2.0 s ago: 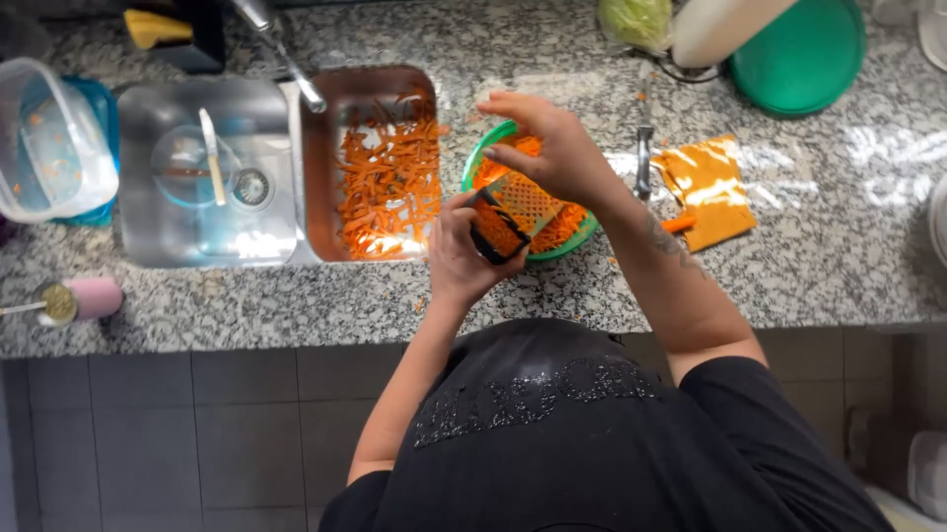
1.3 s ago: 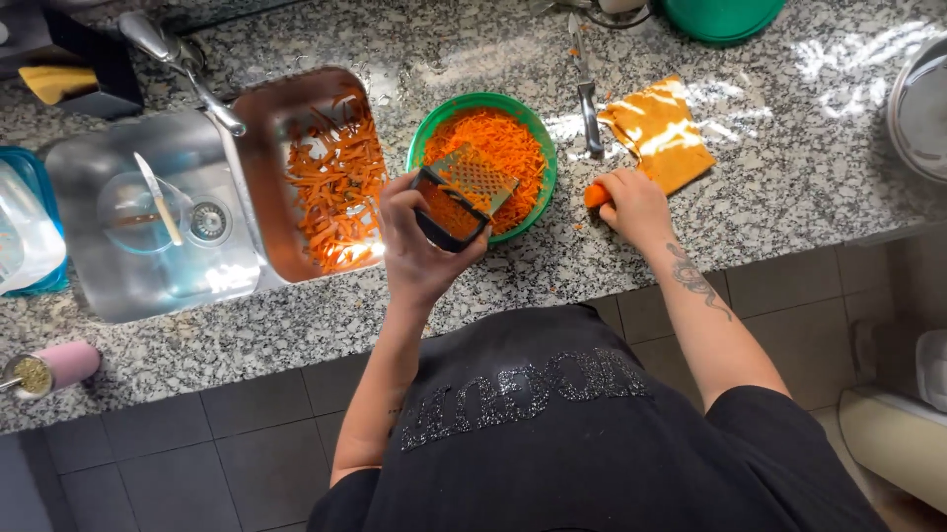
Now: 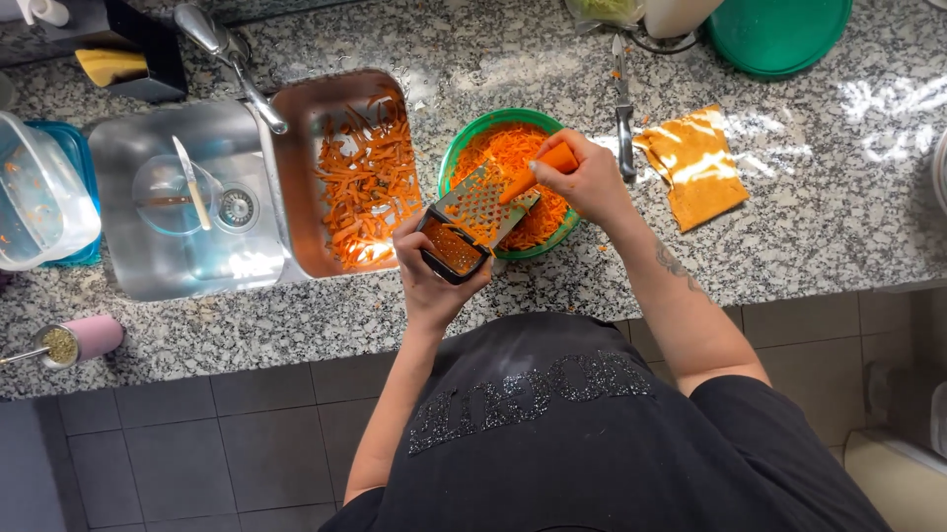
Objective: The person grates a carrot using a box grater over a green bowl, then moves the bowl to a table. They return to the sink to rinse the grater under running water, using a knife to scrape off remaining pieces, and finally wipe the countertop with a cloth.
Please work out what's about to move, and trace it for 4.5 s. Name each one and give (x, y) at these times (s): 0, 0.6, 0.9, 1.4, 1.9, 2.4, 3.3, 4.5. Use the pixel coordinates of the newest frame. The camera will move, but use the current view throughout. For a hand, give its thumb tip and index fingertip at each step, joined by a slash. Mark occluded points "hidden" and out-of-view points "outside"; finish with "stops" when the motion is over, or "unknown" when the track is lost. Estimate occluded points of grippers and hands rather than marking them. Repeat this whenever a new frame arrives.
peeled carrot: (540, 171) (505, 168) (514, 158) (509, 178) (530, 173) (524, 178) (513, 152) (507, 151)
right hand: (532, 168)/(542, 158) (489, 186)/(501, 159) (492, 184)/(499, 158) (476, 199)/(495, 178) (513, 180)/(522, 170) (500, 188)/(515, 174) (493, 158)/(504, 144) (491, 153)/(502, 148)

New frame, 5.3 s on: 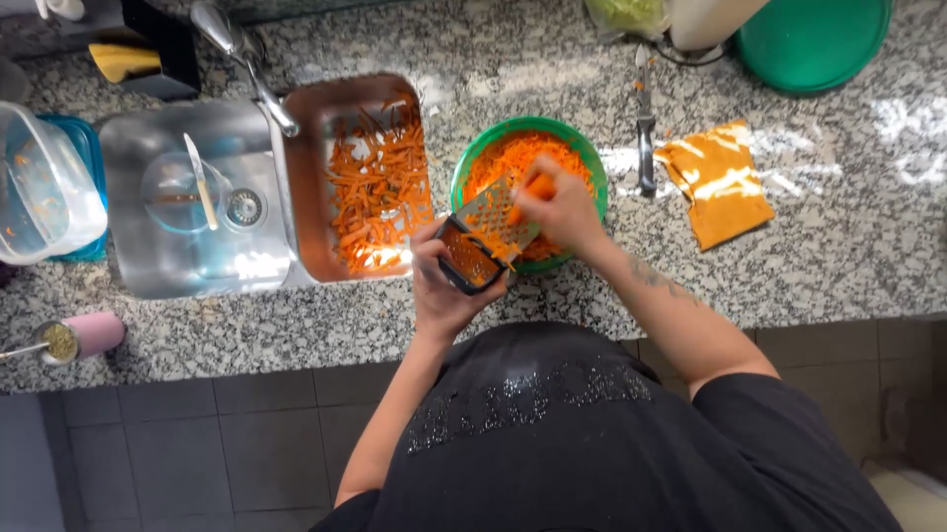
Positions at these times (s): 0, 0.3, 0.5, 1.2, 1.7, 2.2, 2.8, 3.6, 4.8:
peeled carrot: (533, 194) (542, 196) (530, 215) (530, 198) (507, 210) (518, 177) (515, 176) (517, 177) (497, 197)
right hand: (513, 204)/(520, 194) (522, 202)/(533, 193) (506, 224)/(516, 217) (508, 201)/(518, 195) (488, 212)/(499, 209) (488, 187)/(502, 183) (486, 182)/(502, 183) (496, 176)/(517, 170) (473, 206)/(488, 195)

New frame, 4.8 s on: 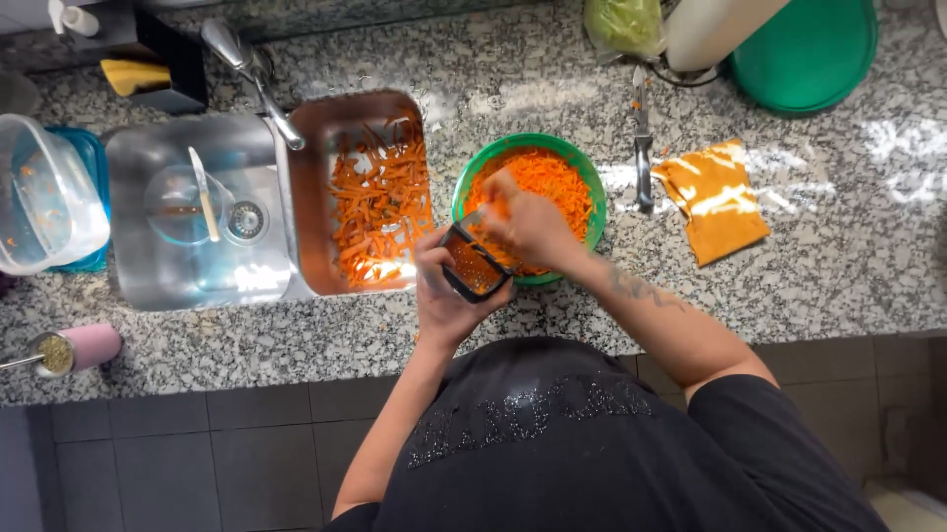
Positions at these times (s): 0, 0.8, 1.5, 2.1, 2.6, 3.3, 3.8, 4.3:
peeled carrot: (499, 210) (522, 192) (513, 221) (511, 223) (524, 193) (530, 200) (534, 205) (525, 191)
right hand: (475, 218)/(490, 208) (499, 201)/(515, 188) (488, 229)/(512, 218) (494, 232)/(510, 218) (518, 204)/(533, 192) (501, 224)/(511, 220) (516, 219)/(529, 205) (510, 192)/(528, 192)

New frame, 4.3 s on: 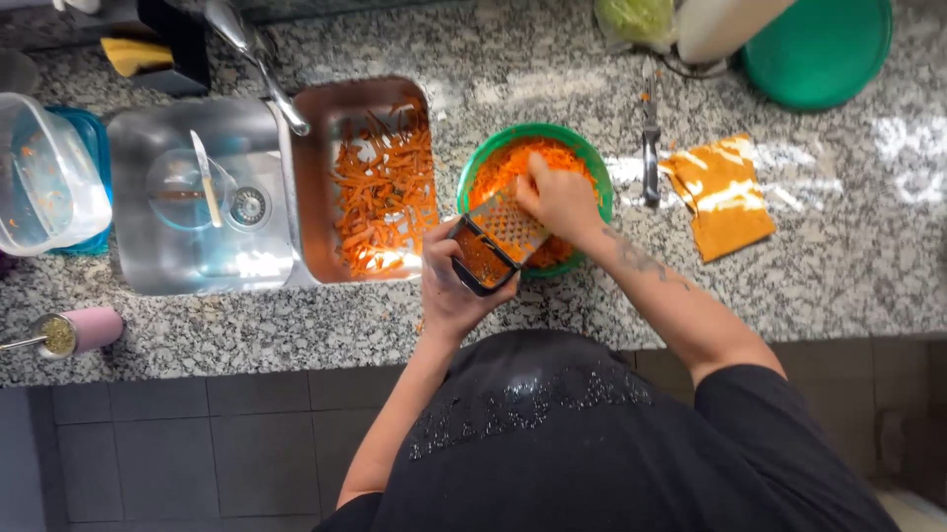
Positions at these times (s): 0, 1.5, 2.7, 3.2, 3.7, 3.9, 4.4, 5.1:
peeled carrot: (530, 183) hidden hidden (534, 207) (539, 201) (539, 204) hidden hidden
right hand: (514, 183)/(533, 184) (513, 187)/(525, 183) (500, 217)/(511, 195) (528, 221)/(535, 205) (544, 206)/(539, 190) (542, 207)/(545, 197) (492, 230)/(521, 240) (516, 204)/(542, 215)

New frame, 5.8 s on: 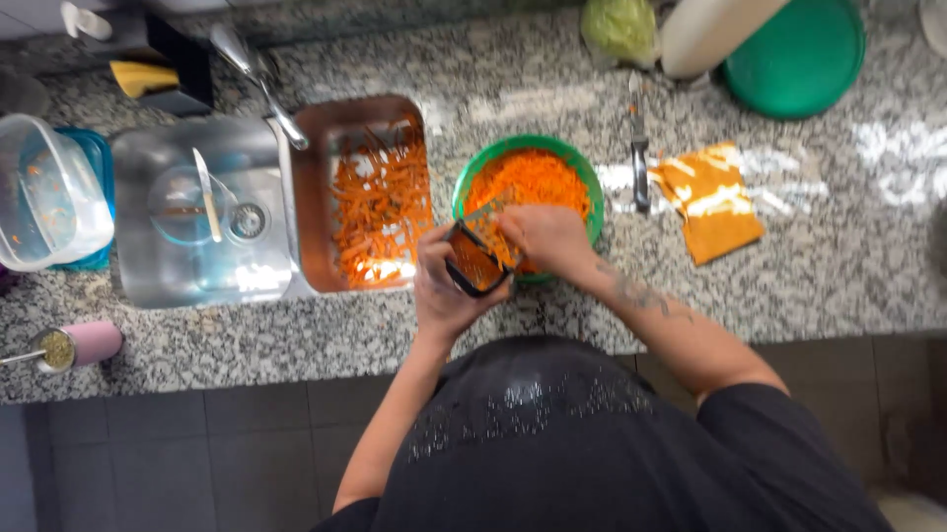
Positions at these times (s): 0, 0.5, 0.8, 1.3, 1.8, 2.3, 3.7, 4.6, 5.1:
right hand: (494, 218)/(518, 240) (494, 218)/(524, 241) (503, 221)/(525, 232) (525, 228)/(526, 219) (520, 216)/(523, 206) (518, 217)/(528, 212) (528, 213)/(529, 213) (510, 222)/(519, 225) (518, 206)/(527, 208)

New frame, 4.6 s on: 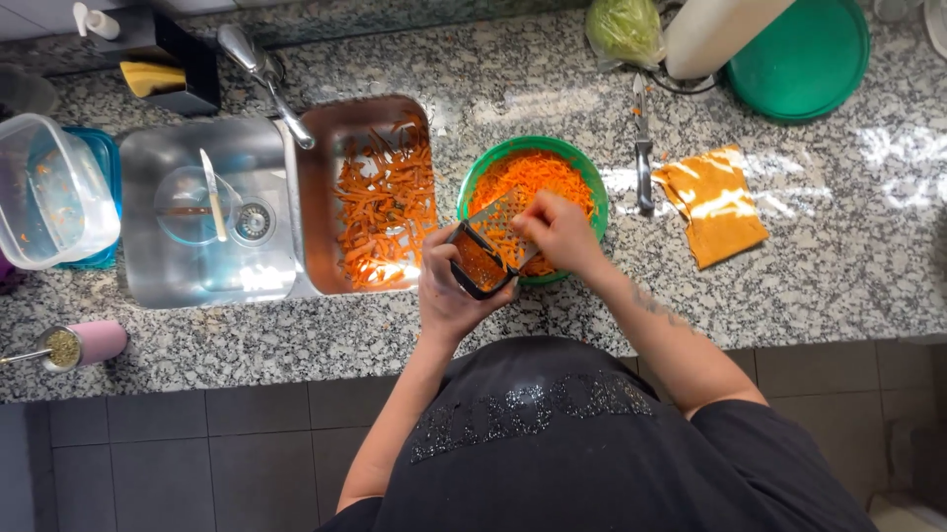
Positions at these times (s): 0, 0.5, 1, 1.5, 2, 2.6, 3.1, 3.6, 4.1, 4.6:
right hand: (515, 224)/(523, 226) (523, 208)/(531, 210) (521, 209)/(528, 213) (521, 222)/(532, 226) (521, 222)/(533, 227) (532, 217)/(541, 219) (507, 183)/(512, 178) (536, 211)/(510, 191) (565, 206)/(541, 185) (571, 217)/(552, 201)

